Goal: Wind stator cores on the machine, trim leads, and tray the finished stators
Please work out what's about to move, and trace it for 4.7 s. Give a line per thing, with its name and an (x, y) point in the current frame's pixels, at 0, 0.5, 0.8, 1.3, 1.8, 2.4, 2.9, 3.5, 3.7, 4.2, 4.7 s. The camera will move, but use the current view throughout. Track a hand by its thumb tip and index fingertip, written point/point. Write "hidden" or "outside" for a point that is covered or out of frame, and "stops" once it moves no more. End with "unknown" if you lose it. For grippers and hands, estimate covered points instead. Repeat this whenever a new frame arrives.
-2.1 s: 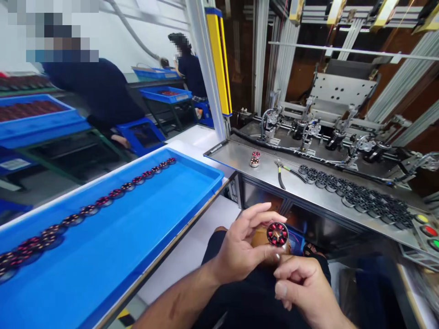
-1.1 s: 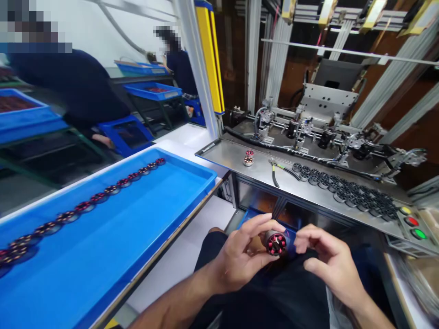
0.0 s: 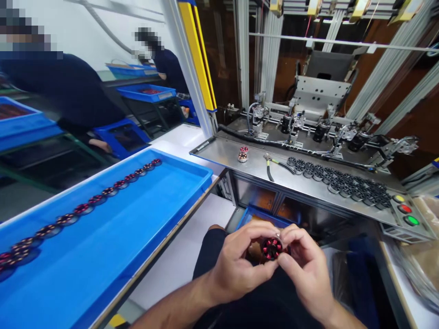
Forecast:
red-wire wound stator: (272, 248) (268, 242) (270, 239) (276, 242) (273, 242) (274, 244) (282, 252) (282, 241) (282, 238) (283, 232) (277, 242)
left hand: (279, 261)/(278, 237) (275, 255)/(276, 233) (278, 255)/(277, 228) (283, 264)/(282, 230) (278, 261)/(282, 230) (281, 267)/(283, 233) (289, 276)/(290, 247) (293, 260)/(283, 230) (289, 269)/(279, 215) (265, 239)/(290, 223) (259, 233)/(282, 232)
right hand: (280, 252)/(284, 253) (279, 239)/(280, 241) (289, 234)/(287, 234) (290, 246)/(289, 256) (292, 247)/(290, 244) (295, 262)/(295, 248) (295, 268)/(288, 269) (299, 245)/(293, 250) (301, 243)/(292, 248) (300, 238)/(294, 244) (295, 245)/(288, 248)

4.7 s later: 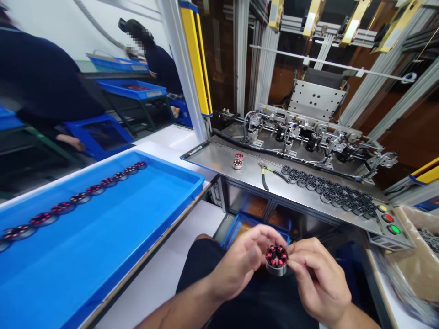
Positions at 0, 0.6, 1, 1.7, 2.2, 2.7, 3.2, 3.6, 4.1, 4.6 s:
red-wire wound stator: (276, 259) (280, 253) (286, 261) (284, 255) (284, 264) (285, 263) (286, 263) (286, 253) (286, 260) (289, 276)
left hand: (259, 251)/(280, 247) (276, 287)/(271, 252) (277, 257)/(290, 263) (286, 275)/(280, 239) (281, 282)/(275, 247) (273, 264)/(287, 249) (264, 252)/(276, 236) (286, 272)/(292, 248) (283, 254)/(302, 266) (281, 251)/(308, 289)
right hand: (295, 261)/(288, 265) (300, 252)/(294, 263) (304, 265)/(297, 266) (290, 243)/(289, 264) (292, 252)/(286, 259) (303, 264)/(296, 268) (308, 259)/(303, 271) (307, 257)/(302, 265) (309, 256)/(304, 266) (310, 264)/(306, 272)

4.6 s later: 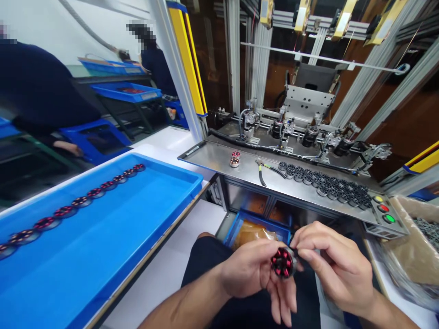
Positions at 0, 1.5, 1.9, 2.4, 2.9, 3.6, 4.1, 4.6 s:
red-wire wound stator: (283, 262) (277, 246) (285, 262) (289, 249) (276, 241) (278, 246) (254, 271) (209, 222)
left hand: (276, 240)/(301, 273) (278, 258)/(290, 239) (284, 278)/(296, 242) (288, 269)/(292, 237) (276, 253)/(282, 232) (276, 253)/(289, 240) (249, 287)/(263, 266) (211, 226)/(214, 214)
right hand: (303, 250)/(297, 257) (307, 241)/(290, 242) (299, 262)/(283, 258) (291, 262)/(291, 257) (285, 252)/(284, 258) (309, 260)/(314, 256) (282, 250)/(282, 264) (255, 172)/(266, 167)

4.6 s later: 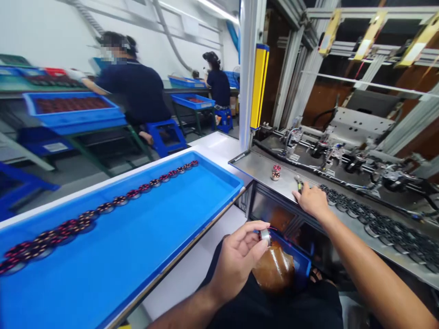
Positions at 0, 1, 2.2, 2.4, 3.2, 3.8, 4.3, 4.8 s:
red-wire wound stator: (265, 236) (288, 249) (301, 263) (301, 265) (302, 271) (299, 268) (300, 268) (303, 269)
green and black wire cutters: (300, 186) (325, 313) (313, 305) (312, 307) (314, 303) (322, 289) (336, 324) (328, 319)
left hand: (268, 241)/(268, 228) (294, 263)/(292, 239) (300, 264)/(305, 253) (297, 264)/(305, 257) (295, 274)/(307, 264) (292, 280)/(305, 266) (291, 277)/(305, 269) (293, 276)/(306, 267)
right hand: (295, 191)/(305, 188) outside/(312, 295) outside/(306, 288) outside/(304, 287) (318, 323)/(308, 281) (322, 308)/(313, 272) outside/(320, 304) outside/(312, 301)

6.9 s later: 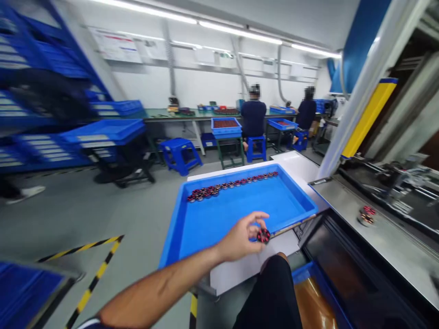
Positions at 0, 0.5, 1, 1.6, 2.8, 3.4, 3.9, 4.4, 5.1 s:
copper-wire wound stator: (365, 219) (365, 219) (365, 219) (365, 219) (348, 197) outside outside outside outside
green and black wire cutters: hidden hidden (404, 241) (401, 244) (397, 241) (432, 261) stops
left hand: (266, 248)/(269, 219) (233, 197)/(232, 191) (242, 201)/(240, 194) (359, 216)/(357, 210) (357, 197)/(352, 187) outside outside outside outside

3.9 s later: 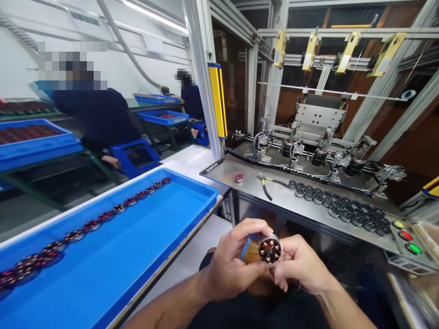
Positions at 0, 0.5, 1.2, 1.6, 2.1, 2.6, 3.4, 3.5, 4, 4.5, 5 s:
copper-wire wound stator: (270, 250) (271, 244) (265, 251) (272, 259) (269, 256) (269, 263) (269, 261) (269, 264) (270, 266) (274, 263) (278, 275)
left hand: (270, 261)/(263, 228) (268, 259)/(263, 222) (265, 269)/(258, 225) (270, 274)/(270, 234) (278, 273)/(276, 244) (275, 274)/(273, 248) (276, 277)/(273, 247) (276, 281)/(274, 249) (276, 286)/(276, 250) (279, 279)/(279, 246) (284, 304)/(289, 268)
right hand: (271, 277)/(272, 270) (282, 278)/(274, 269) (282, 294)/(288, 292) (283, 262)/(287, 274) (284, 266)/(287, 279) (285, 257)/(283, 266) (283, 264)/(283, 276) (283, 264)/(283, 276) (289, 270)/(286, 268) (286, 283)/(281, 279) (280, 301)/(278, 281)

